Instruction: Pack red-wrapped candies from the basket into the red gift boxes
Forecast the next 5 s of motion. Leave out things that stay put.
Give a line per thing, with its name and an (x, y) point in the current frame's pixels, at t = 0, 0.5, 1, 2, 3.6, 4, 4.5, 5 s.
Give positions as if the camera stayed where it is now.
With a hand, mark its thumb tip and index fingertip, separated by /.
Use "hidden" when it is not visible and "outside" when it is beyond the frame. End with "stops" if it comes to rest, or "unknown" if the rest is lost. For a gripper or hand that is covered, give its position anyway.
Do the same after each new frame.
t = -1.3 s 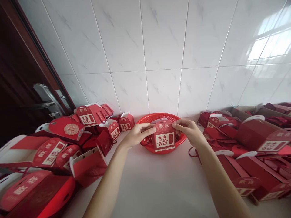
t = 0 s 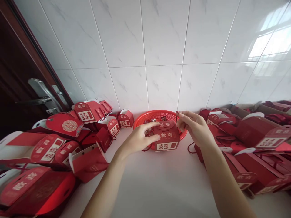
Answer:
small red gift box with cord handle: (166, 136) (167, 138) (168, 139) (169, 157) (174, 166) (168, 170) (172, 170) (170, 168)
left hand: (160, 135)/(161, 124) (161, 136)/(162, 125) (145, 124)/(149, 113) (170, 147)/(172, 123) unknown
right hand: (178, 113)/(177, 117) (168, 124)/(167, 114) (168, 124)/(168, 116) (161, 144)/(163, 140) (172, 150)/(171, 140) (174, 146)/(175, 145) (176, 144)/(175, 144) (174, 146)/(174, 146)

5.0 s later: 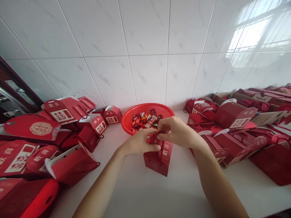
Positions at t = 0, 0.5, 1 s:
small red gift box with cord handle: (158, 156) (167, 147) (180, 134)
left hand: (161, 148)/(162, 140) (162, 136)/(162, 123) (178, 154)/(178, 157)
right hand: (161, 136)/(161, 136) (166, 123)/(167, 124) (174, 116)/(178, 116)

